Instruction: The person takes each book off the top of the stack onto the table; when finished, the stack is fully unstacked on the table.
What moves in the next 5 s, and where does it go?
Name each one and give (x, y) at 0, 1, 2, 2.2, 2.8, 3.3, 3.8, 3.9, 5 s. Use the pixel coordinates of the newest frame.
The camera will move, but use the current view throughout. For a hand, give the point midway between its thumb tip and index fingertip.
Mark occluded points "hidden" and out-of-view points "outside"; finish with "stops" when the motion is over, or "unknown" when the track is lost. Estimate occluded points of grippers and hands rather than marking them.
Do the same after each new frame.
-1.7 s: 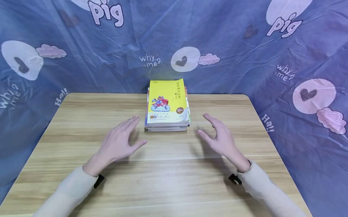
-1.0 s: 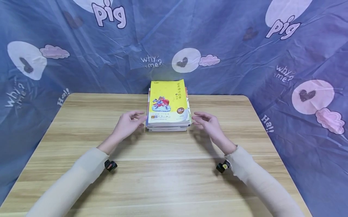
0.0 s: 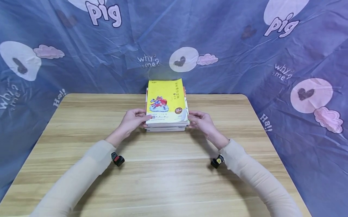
yellow book: (166, 101) (148, 105) (119, 113) (120, 114) (127, 111) stops
left hand: (152, 115) (130, 117) (101, 125) (105, 125) (111, 121) (111, 115) (136, 112) (140, 113) (155, 112)

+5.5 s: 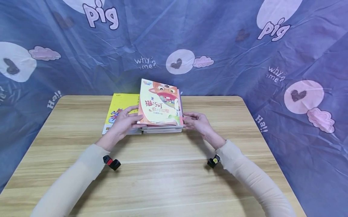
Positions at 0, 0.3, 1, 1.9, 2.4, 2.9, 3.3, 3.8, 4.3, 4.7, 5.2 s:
cream book with orange cat: (159, 104) (146, 103) (116, 103) (88, 107) stops
left hand: (144, 110) (130, 112) (96, 115) (65, 118) unknown

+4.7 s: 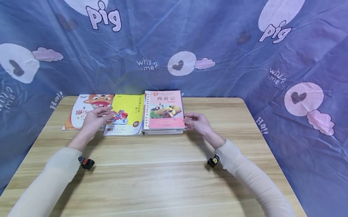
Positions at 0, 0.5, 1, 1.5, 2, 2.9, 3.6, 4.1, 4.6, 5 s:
pink book: (166, 109) (166, 109) (166, 109) (166, 109) (167, 109) (169, 110) (182, 109) (198, 104) (203, 108) (197, 112)
left hand: (114, 111) (134, 116) (144, 117) (147, 118) stops
right hand: (187, 119) (187, 119) (187, 118) (187, 118) (185, 114) (186, 114) (200, 111) (217, 108) (221, 112) (214, 114)

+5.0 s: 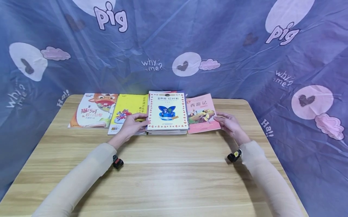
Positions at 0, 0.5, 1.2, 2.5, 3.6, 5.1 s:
white book with blue butterfly: (167, 110) (167, 110) (167, 110) (167, 111) (181, 114) hidden
right hand: (218, 116) (215, 115) (216, 114) (189, 115) (202, 115) unknown

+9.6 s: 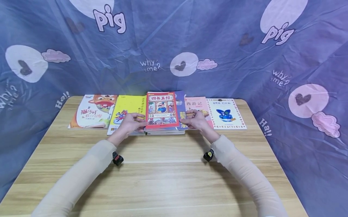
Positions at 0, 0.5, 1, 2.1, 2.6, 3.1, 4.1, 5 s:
red illustrated book: (162, 110) (160, 110) (153, 111) (102, 133) hidden hidden (77, 154) (77, 154)
left hand: (149, 120) (147, 122) (138, 122) (76, 150) unknown

